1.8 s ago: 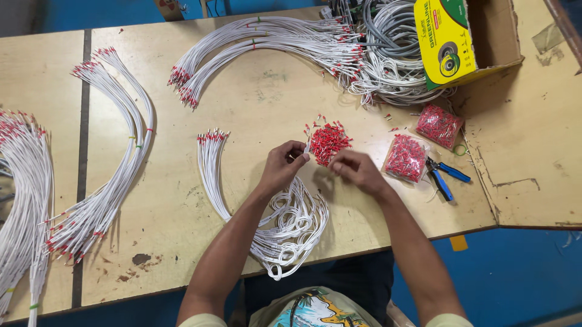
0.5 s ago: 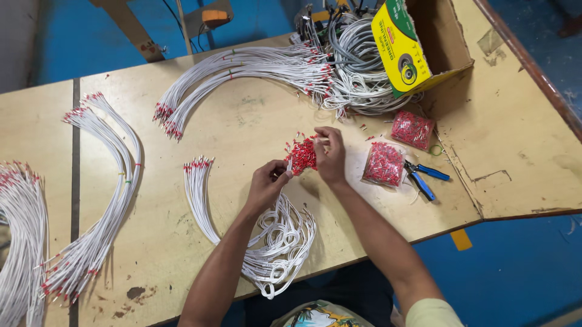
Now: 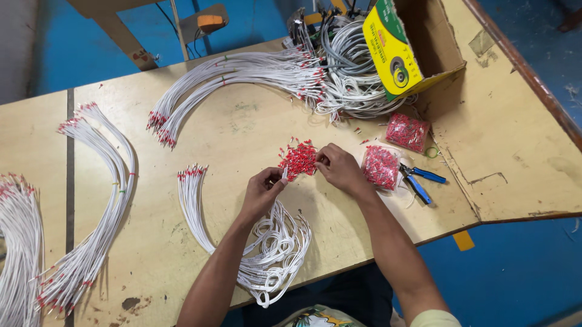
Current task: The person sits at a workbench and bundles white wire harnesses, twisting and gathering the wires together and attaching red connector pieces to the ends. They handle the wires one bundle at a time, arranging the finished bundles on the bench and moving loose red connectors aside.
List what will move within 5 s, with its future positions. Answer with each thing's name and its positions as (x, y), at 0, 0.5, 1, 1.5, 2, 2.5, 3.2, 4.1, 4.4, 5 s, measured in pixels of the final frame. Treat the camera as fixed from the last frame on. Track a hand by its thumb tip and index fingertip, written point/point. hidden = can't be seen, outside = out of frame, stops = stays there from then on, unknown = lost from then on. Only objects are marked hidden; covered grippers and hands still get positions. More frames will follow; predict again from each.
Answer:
thin knotted bunch of white wires: (283, 180) (290, 180) (295, 181) stops
left hand: (288, 178)/(288, 172) (293, 180)/(293, 173) (298, 183)/(296, 176) stops
right hand: (314, 164)/(318, 159) (321, 154)/(320, 160) (314, 165)/(309, 157) (317, 159)/(314, 156) (313, 165)/(310, 161) (322, 159)/(320, 156) (321, 174)/(324, 169) (316, 167)/(316, 164) (314, 170)/(314, 166) (331, 160)/(332, 158)

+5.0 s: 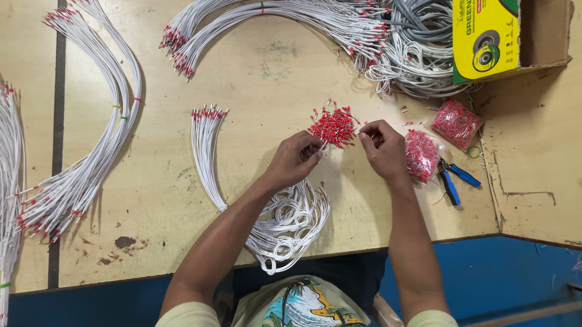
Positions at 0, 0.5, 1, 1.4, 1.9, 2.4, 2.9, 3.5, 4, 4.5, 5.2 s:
thin knotted bunch of white wires: (320, 151) (321, 152) (322, 153) (323, 152) (321, 153) (322, 154) (321, 153) (323, 153) (323, 152) (323, 153) (308, 159)
left hand: (320, 154)/(319, 147) (323, 156)/(320, 148) (321, 158)/(323, 149) (322, 157)/(324, 148) (319, 155)/(323, 149) (321, 158)/(322, 151) (320, 157)/(322, 150) (319, 158)/(322, 152) (318, 159)/(322, 152) (320, 158)/(322, 152) (310, 164)/(295, 167)
right hand: (360, 134)/(362, 132) (353, 147)/(357, 146) (345, 138)/(344, 133) (339, 144)/(341, 139) (350, 146)/(354, 143) (348, 145)/(352, 144) (344, 149)/(348, 146) (345, 142)/(345, 135) (339, 145)/(339, 141) (332, 150)/(334, 146) (330, 150)/(330, 146)

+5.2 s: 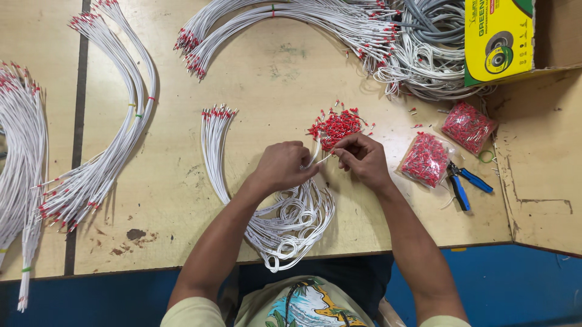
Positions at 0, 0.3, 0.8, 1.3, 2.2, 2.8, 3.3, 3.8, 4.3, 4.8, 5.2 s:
looped white wire bundle with red tips: (272, 231) (272, 231) (272, 231) (272, 231) (272, 231) (244, 219) stops
thin knotted bunch of white wires: (315, 160) (300, 158) (250, 146) (251, 144) (278, 164) stops
left hand: (317, 165)/(302, 168) (303, 158)/(296, 157) (251, 114)/(244, 119) (248, 102)/(240, 107) (226, 143)/(218, 150) (231, 199)/(232, 183) (238, 200)/(245, 194) (225, 186)/(224, 186) (221, 176)/(227, 175) (215, 173)/(216, 160) (229, 174)/(244, 169)
right hand: (338, 151)/(338, 147) (341, 148)/(341, 140) (302, 203)/(294, 184) (305, 201)/(300, 186) (309, 186)/(308, 169) (253, 214)/(264, 200) (256, 219)/(262, 206) (256, 220)/(258, 209) (255, 218)/(259, 208) stops

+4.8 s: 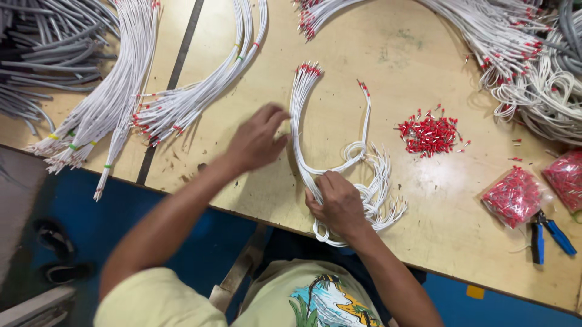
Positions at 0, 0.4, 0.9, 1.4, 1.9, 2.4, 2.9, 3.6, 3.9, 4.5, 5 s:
looped white wire bundle with red tips: (313, 188) (315, 189) (316, 189) (313, 190) (314, 190) (315, 196) (317, 199) (326, 205) stops
thin knotted bunch of white wires: (358, 151) (358, 151) (358, 151) (358, 151) (358, 151) (365, 133) (376, 84) (375, 123) (375, 123) (359, 143) (355, 123)
left hand: (287, 137)/(291, 124) (297, 142)/(310, 142) (301, 129)/(309, 135) (293, 111)/(303, 116) (295, 131)/(288, 125) (325, 159)/(320, 156) (347, 118)/(344, 116) (310, 162)/(323, 146) (286, 169)/(307, 144) (282, 183)/(291, 155) (304, 161)/(298, 158)
right hand: (308, 191)/(319, 186) (308, 189)/(318, 183) (310, 189)/(318, 181) (308, 191)/(318, 187) (304, 191)/(316, 186) (313, 212)/(320, 187) (310, 211)/(320, 187) (365, 229)/(377, 202) (374, 222)/(379, 200) (382, 206)/(387, 182) (368, 230)/(374, 212)

